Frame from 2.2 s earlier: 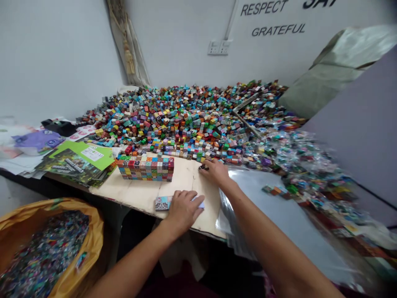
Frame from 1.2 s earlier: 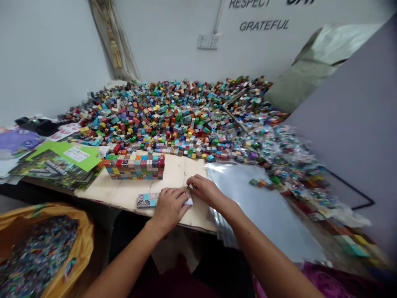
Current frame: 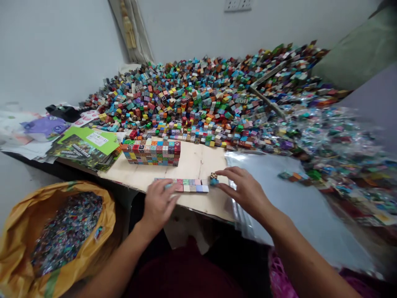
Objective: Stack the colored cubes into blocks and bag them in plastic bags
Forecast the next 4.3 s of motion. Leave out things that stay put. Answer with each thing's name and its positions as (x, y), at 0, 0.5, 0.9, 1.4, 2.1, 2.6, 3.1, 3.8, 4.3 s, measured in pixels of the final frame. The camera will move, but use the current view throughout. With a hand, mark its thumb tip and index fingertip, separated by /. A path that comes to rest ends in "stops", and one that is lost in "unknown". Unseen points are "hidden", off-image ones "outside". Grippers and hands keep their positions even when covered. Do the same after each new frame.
pastel double row of cubes: (181, 185) (183, 186) (184, 186) (185, 186) (182, 186) (148, 141) (148, 144) stops
left hand: (177, 195)/(179, 184) (154, 194)/(154, 182) (156, 194)/(155, 181) (156, 195)/(156, 182) (145, 191)/(148, 179) (116, 149)/(118, 137) (118, 151)/(121, 139) (119, 150)/(121, 142) (157, 178)/(158, 167)
right hand: (217, 182)/(215, 175) (212, 191)/(207, 182) (216, 190)/(208, 177) (212, 193)/(203, 178) (207, 187)/(204, 175) (172, 144)/(174, 134) (171, 147)/(172, 139) (173, 151)/(172, 135) (185, 181)/(183, 172)

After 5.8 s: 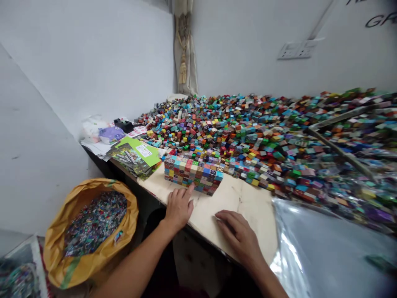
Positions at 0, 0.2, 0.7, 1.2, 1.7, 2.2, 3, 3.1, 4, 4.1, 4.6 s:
multicolored double row of cubes: hidden hidden hidden hidden hidden (228, 207) (226, 222) (228, 224) (219, 223) (220, 222) (229, 229)
left hand: (191, 200)/(193, 183) (192, 200)/(193, 184) (217, 218)/(222, 212) (222, 218)/(229, 218) (222, 218)/(228, 216) (222, 218)/(223, 210) (223, 224)/(225, 217) (224, 227)/(227, 221) (222, 226)/(223, 219) (223, 227)/(223, 215) (230, 239)/(231, 216)
right hand: (220, 220)/(215, 216) (222, 222)/(215, 218) (231, 236)/(223, 226) (256, 162)/(259, 155) (236, 158)/(239, 152) (237, 201)/(233, 189) (237, 231)/(233, 213) (237, 232)/(229, 211) (234, 242)/(231, 224) (235, 243)/(231, 222) (246, 231)/(242, 211)

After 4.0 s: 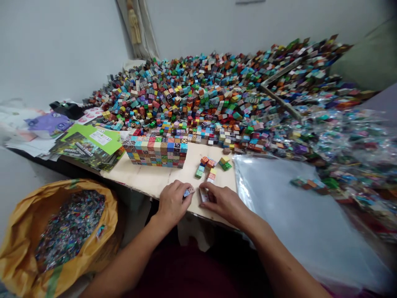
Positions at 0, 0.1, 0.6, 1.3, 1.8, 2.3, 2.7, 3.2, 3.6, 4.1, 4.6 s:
multicolored double row of cubes: (189, 192) (189, 191) (197, 195) (199, 195) (199, 196) (194, 191) (196, 191) (193, 190) (193, 189) (197, 189) (194, 190)
mint and green cube pair: (200, 171) (200, 171) (200, 171) (200, 171) (200, 171) (201, 190) (201, 191) hidden hidden hidden hidden
red and orange cube pair: (204, 161) (204, 161) (204, 161) (204, 161) (204, 161) (204, 161) (203, 161) (203, 189) (204, 186) (205, 187) hidden
left hand: (191, 194)/(192, 187) (191, 195)/(191, 184) (198, 203)/(198, 183) (203, 206)/(203, 189) (203, 203)/(205, 190) (197, 198)/(196, 187) (205, 201)/(204, 183) (200, 195)/(198, 181) (200, 196)/(198, 181) (203, 196)/(202, 182) (197, 198)/(194, 178)
right hand: (203, 203)/(199, 189) (203, 204)/(199, 188) (211, 191)/(207, 176) (210, 186)/(200, 176) (222, 180)/(210, 174) (207, 193)/(197, 181) (208, 164)/(202, 155) (205, 192)/(197, 180) (205, 191)/(201, 181) (212, 193)/(206, 183) (223, 178)/(219, 167)

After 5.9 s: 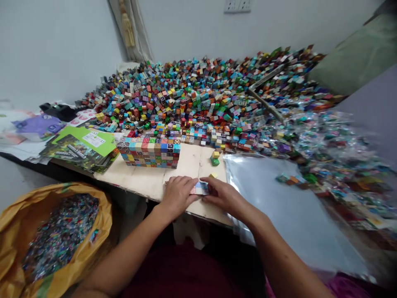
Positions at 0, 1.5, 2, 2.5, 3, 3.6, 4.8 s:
multicolored double row of cubes: (189, 187) (173, 188) (175, 187) (176, 186) (167, 189) stops
yellow cube: (213, 176) (213, 175) (201, 184) (200, 185) hidden hidden hidden
white and brown cube: hidden hidden hidden hidden (217, 141) (205, 192) (208, 189)
right hand: (207, 194)/(201, 180) (216, 177)/(211, 171) (204, 190)/(195, 178) (204, 187)/(199, 174) (216, 146)/(214, 138) (213, 159)/(210, 155) (213, 191)/(207, 177)

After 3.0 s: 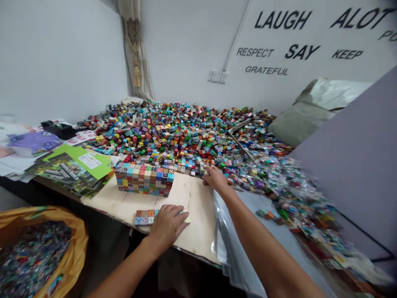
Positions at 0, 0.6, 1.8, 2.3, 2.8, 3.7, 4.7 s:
multicolored double row of cubes: (159, 218) (159, 216) (161, 217) (165, 216) (169, 216) (164, 217) (165, 218)
white and brown cube: (206, 173) (196, 223) (198, 220) (193, 217) hidden hidden hidden
left hand: (187, 223)/(189, 215) (187, 222)/(189, 214) (188, 223)/(189, 214) (188, 225)/(189, 216) (164, 216)/(165, 204) (153, 225)/(154, 205) (133, 223)/(133, 213)
right hand: (205, 177)/(204, 170) (203, 190)/(201, 185) (203, 222)/(197, 207) (195, 224)/(189, 207) (190, 224)/(187, 208) (178, 223)/(176, 205) (192, 227)/(188, 211)

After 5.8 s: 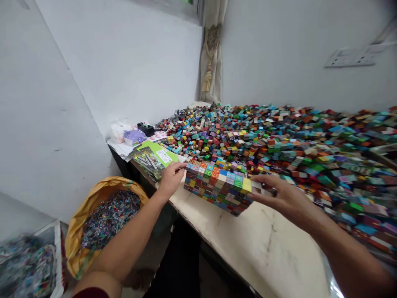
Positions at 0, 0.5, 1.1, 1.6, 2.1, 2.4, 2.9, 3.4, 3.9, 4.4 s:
left hand: (182, 169)/(188, 165) (184, 170)/(189, 165) (185, 171)/(187, 162) (185, 171)/(186, 163) (183, 173)/(186, 164) (225, 227)/(227, 215) outside outside (271, 231)/(278, 247) (308, 263)/(295, 260)

